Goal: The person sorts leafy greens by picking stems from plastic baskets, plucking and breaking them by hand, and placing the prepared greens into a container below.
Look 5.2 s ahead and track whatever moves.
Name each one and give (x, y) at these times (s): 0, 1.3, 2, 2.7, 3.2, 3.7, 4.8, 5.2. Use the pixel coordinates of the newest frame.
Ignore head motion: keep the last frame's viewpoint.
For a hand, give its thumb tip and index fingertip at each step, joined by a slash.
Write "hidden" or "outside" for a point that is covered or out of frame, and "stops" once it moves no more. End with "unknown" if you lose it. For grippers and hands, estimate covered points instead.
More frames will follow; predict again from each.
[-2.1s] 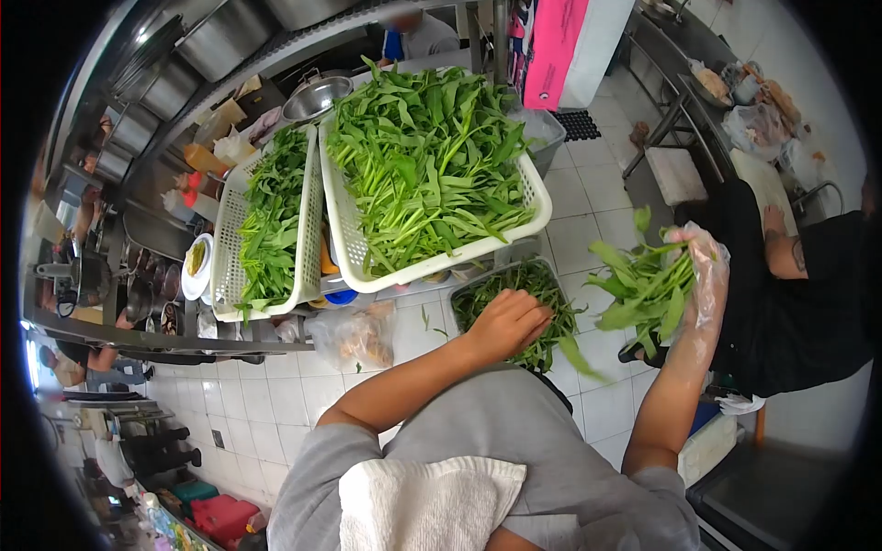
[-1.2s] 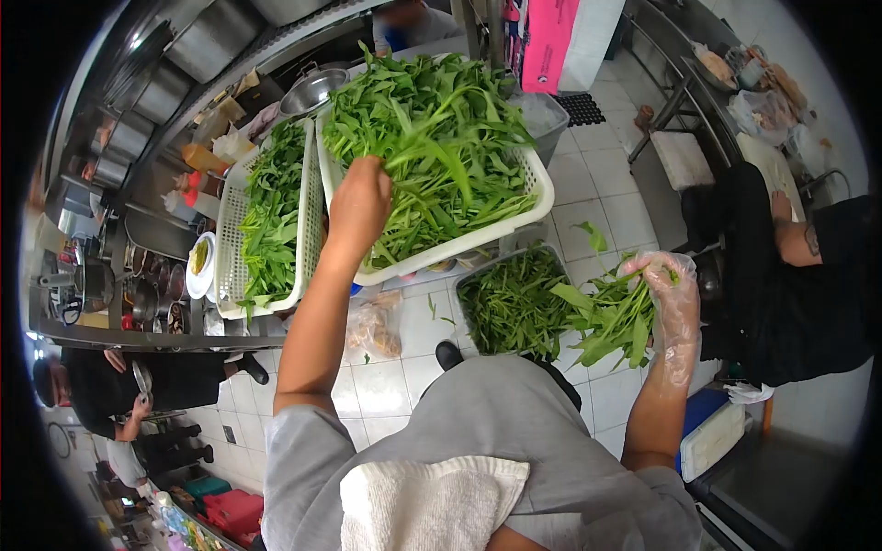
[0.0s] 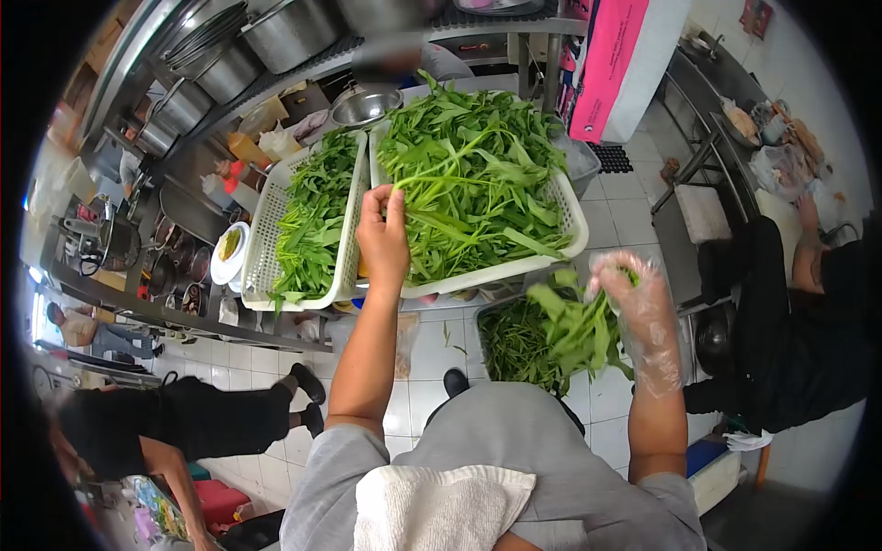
bunch of leafy greens: (582, 325) (550, 205) (563, 196) (557, 199) (560, 219) (585, 193) (639, 207) (598, 206)
long leafy green stem: (448, 168) (476, 194) (445, 187) (448, 262) (552, 335) hidden hidden hidden
left hand: (398, 189)/(396, 187) (430, 227)/(419, 216) (388, 226)/(395, 224) (416, 263)/(422, 261) (519, 339)/(520, 324) (487, 225)/(478, 203) (477, 218)/(482, 233) (487, 238)/(492, 254)
right hand: (601, 273)/(592, 274) (586, 128)/(572, 128) (522, 168)/(520, 158) (472, 190)/(478, 190) (558, 145)/(547, 147) (649, 131)/(633, 130) (539, 216)/(543, 206) (503, 242)/(503, 240)

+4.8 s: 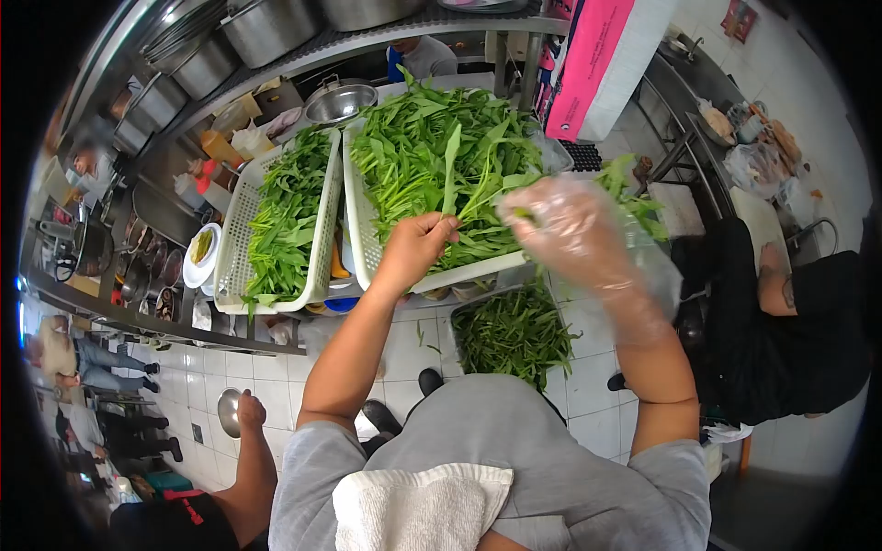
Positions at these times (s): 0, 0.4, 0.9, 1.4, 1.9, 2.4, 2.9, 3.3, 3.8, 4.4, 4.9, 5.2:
bunch of leafy greens: (620, 204) (577, 203) (554, 212) (613, 208) (629, 241) (606, 269) (599, 295) (595, 301) (563, 269) (535, 269) (595, 265) (586, 295)
leafy green stem: (469, 193) (471, 208) (517, 186) hidden hidden hidden hidden hidden hidden hidden hidden hidden
leafy green stem: hidden hidden hidden hidden hidden (442, 162) (465, 234) (479, 234) (477, 205) (503, 239) hidden hidden
left hand: (454, 216)/(458, 231) (464, 236)/(469, 252) (467, 245)/(466, 227) (513, 328)/(528, 309) (455, 227)/(458, 216) (424, 173)/(431, 174) (436, 235)/(423, 238) (447, 241)/(444, 243) (431, 239)/(446, 240) (390, 212)/(426, 223) (405, 226)/(393, 232) (424, 238)/(420, 246)
right hand: (519, 213)/(523, 203) (481, 240)/(481, 238) (598, 129)/(583, 124) (691, 155)/(676, 145) (707, 193)/(692, 182) (664, 216)/(653, 210) (649, 245)/(637, 244) (645, 254)/(636, 256) (529, 249)/(523, 238) (550, 225)/(555, 209) (652, 213)/(649, 204) (634, 237)/(633, 229)

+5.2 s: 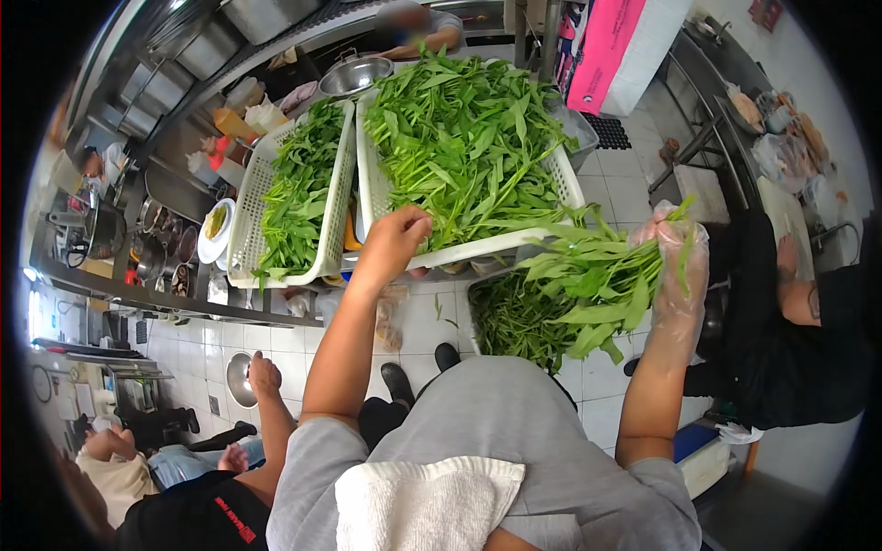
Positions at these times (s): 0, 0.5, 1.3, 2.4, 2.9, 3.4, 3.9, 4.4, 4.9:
bunch of leafy greens: (604, 278) (576, 292) (560, 227) (588, 269) (619, 313) (625, 320) (610, 259) (551, 234) (652, 259)
leafy green stem: (496, 197) (488, 203) (461, 204) (519, 289) hidden hidden hidden hidden hidden
leafy green stem: hidden hidden hidden hidden hidden (517, 181) (523, 190) (515, 242) hidden
left hand: (434, 211)/(432, 220) (443, 236)/(439, 234) (440, 224)/(450, 221) (505, 300)/(514, 299) (574, 319)/(576, 299) (489, 201)/(480, 198) (495, 208)/(489, 228) (506, 250)/(512, 256) (524, 327)/(520, 304)
right hand: (658, 219)/(657, 211) (607, 238)/(613, 227) (464, 240)/(459, 225) (523, 310)/(521, 292) (662, 264)/(664, 262) (657, 281)/(659, 274) (573, 240)/(568, 213) (531, 266)/(519, 245) (719, 218)/(706, 191)

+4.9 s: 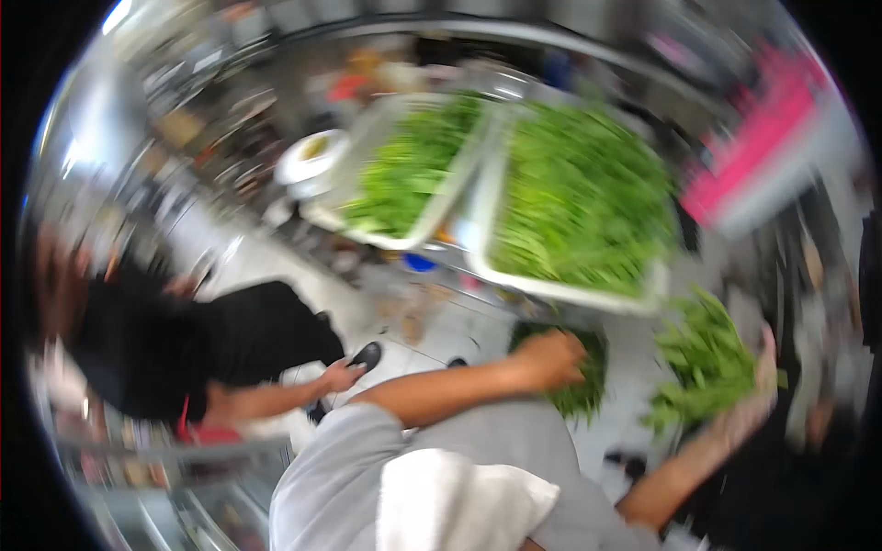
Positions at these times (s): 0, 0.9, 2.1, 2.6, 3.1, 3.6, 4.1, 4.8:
bunch of leafy greens: (706, 361) (670, 399) (702, 391) (686, 404) (676, 384) (692, 277) (658, 301) (708, 307)
leafy green stem: hidden hidden hidden hidden (581, 163) (586, 250) (585, 277) hidden
left hand: (574, 375)/(577, 355) (611, 221)/(607, 221) (603, 372)/(618, 369) (537, 194)/(543, 179) (536, 180)/(538, 178) (556, 249)/(557, 241) (577, 264)/(576, 253) (539, 261)/(523, 258)
right hand: (766, 349)/(764, 324) (709, 377)/(713, 368) (751, 372)/(749, 363) (729, 402)/(726, 396) (709, 366)/(714, 360) (605, 264)/(604, 251) (591, 282)/(594, 267) (753, 282)/(749, 267)

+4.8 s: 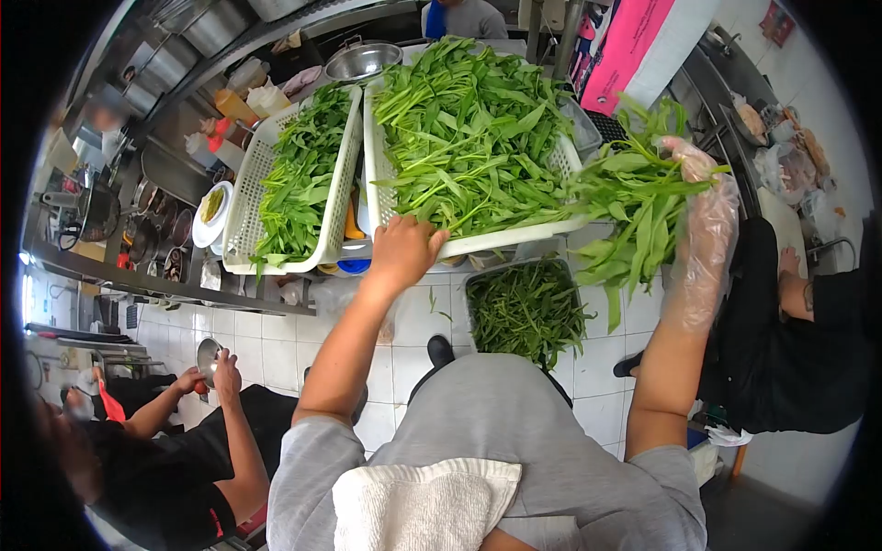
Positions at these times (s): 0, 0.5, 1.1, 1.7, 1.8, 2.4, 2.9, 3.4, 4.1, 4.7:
bunch of leafy greens: (641, 204) (591, 281) (635, 234) (614, 273) (646, 286) (641, 330) (618, 263) (552, 212) (609, 232) (654, 214)
leafy green stem: hidden (497, 156) (531, 218) hidden hidden hidden hidden hidden hidden hidden
leafy green stem: hidden hidden hidden hidden hidden hidden (514, 153) (501, 157) (505, 156) (571, 282)
left hand: (441, 224)/(426, 228) (457, 194)/(449, 198) (500, 226)/(495, 225) (570, 303)/(570, 294) (562, 323)/(567, 306) (425, 161)/(422, 152) (448, 162)/(442, 167) (471, 196)/(467, 194) (502, 187)/(502, 189) (529, 297)/(529, 285)
right hand: (684, 159)/(673, 142) (600, 209)/(605, 202) (563, 220)/(556, 197) (655, 230)/(653, 217) (686, 248)/(685, 237) (682, 296)/(678, 299) (607, 220)/(611, 204) (540, 148)/(534, 138) (535, 216)/(529, 197) (707, 163)/(697, 145)

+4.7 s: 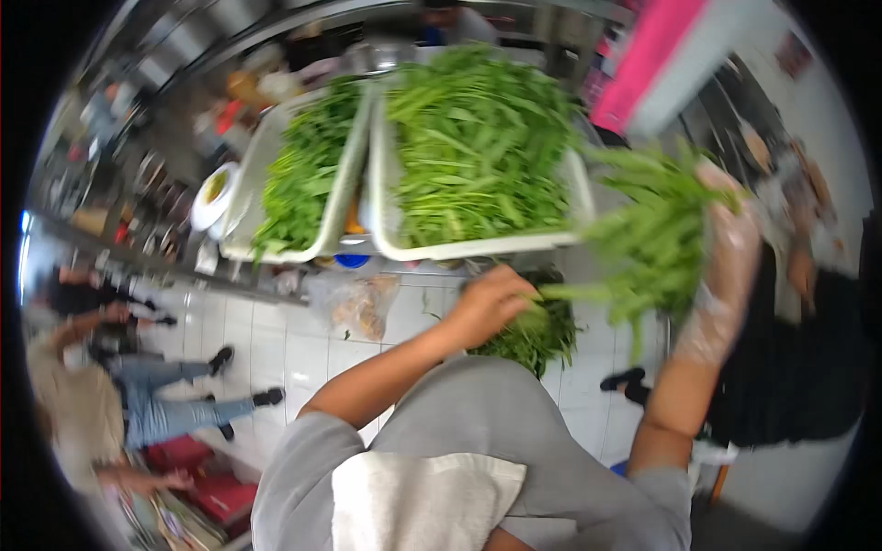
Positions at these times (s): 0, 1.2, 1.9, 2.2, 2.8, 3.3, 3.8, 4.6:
bunch of leafy greens: (655, 231) (288, 199) stops
left hand: (526, 304)/(527, 292) (274, 330)/(274, 318) (300, 162)/(294, 132) (309, 146)/(310, 127) (295, 153)/(291, 125) unknown
right hand: (711, 185)/(703, 167) (255, 175)/(264, 151) (226, 88)/(241, 65) (285, 101)/(325, 76) (538, 231)/(532, 228) unknown

